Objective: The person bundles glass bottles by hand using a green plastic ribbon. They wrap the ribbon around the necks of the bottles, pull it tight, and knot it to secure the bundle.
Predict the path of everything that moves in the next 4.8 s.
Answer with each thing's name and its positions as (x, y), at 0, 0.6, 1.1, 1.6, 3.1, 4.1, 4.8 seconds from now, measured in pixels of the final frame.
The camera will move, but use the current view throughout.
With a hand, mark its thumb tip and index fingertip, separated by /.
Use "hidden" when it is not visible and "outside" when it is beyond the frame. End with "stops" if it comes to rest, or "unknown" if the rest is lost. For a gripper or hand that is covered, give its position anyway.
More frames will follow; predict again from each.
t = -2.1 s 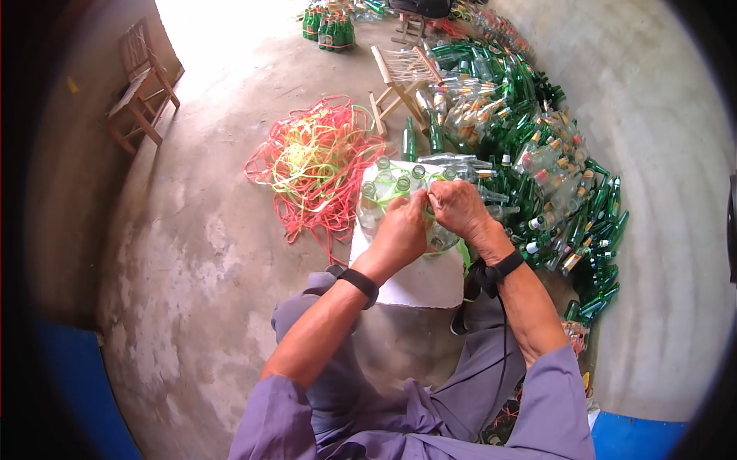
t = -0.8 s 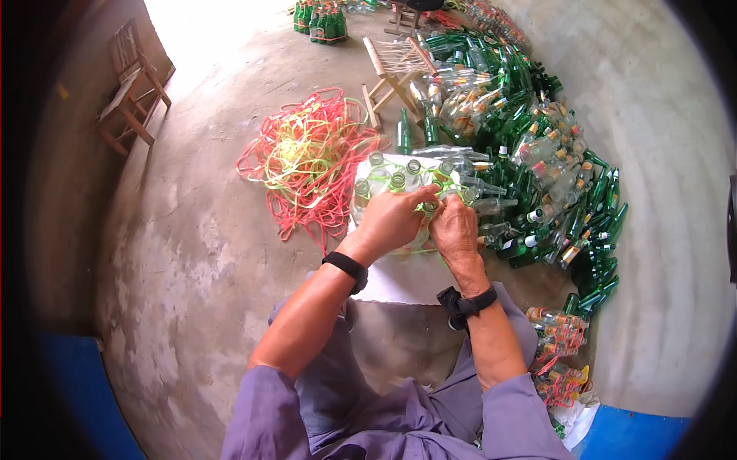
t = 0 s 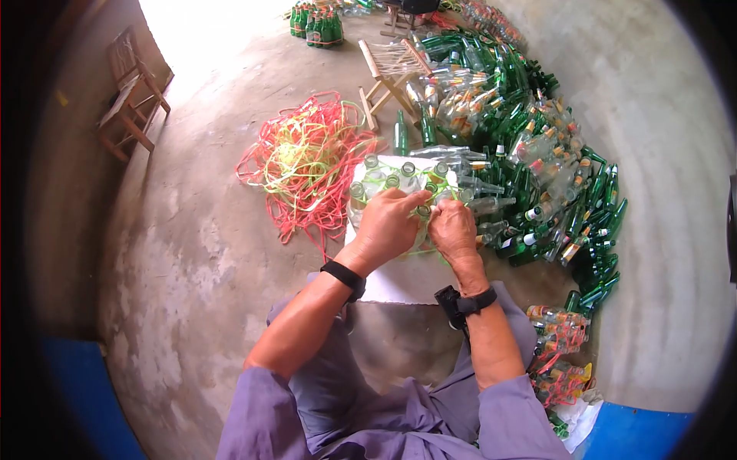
green plastic ribbon: (433, 200) (429, 203) (425, 195) (418, 194) (426, 197) (420, 200) (417, 204)
left hand: (413, 217)/(429, 195) (407, 222)/(421, 211) (405, 218)/(420, 198) (405, 202)/(406, 195) (411, 193)/(410, 199) (394, 191)/(394, 188) (386, 204)/(388, 199)
right hand: (434, 210)/(439, 214) (434, 207)/(437, 214) (432, 195)/(436, 200) (427, 191)/(438, 196) (433, 198)/(444, 204) (435, 199)/(441, 205) (440, 198)/(453, 210)

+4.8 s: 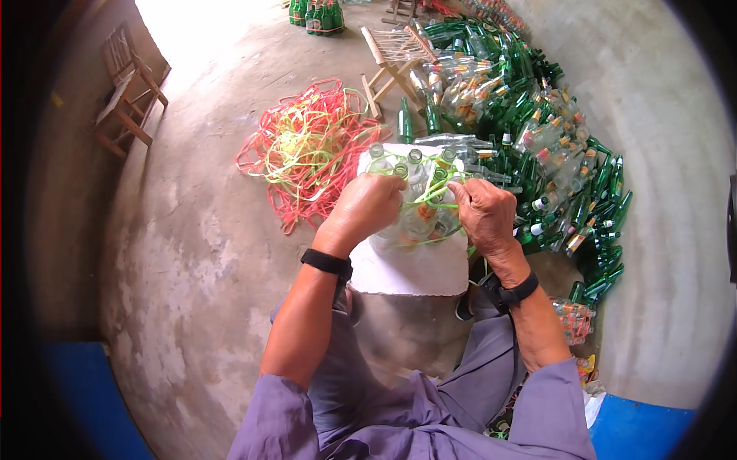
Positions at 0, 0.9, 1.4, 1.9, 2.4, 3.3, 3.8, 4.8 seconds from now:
green plastic ribbon: (431, 193) (429, 202) (431, 204) (428, 203) (415, 206) (413, 207) (406, 211) (406, 192)
left hand: (398, 194)/(400, 188) (412, 198)/(412, 194) (418, 188)/(421, 177) (422, 184)/(427, 175) (379, 202)/(378, 190) (392, 216)/(390, 196) (390, 215)/(390, 197) (376, 196)/(383, 189)
right hand: (455, 187)/(469, 200) (421, 225)/(421, 239) (413, 225)/(409, 231) (416, 228)/(414, 242) (438, 261)/(437, 267) (418, 231)/(422, 212) (404, 235)/(411, 241) (438, 194)/(425, 199)

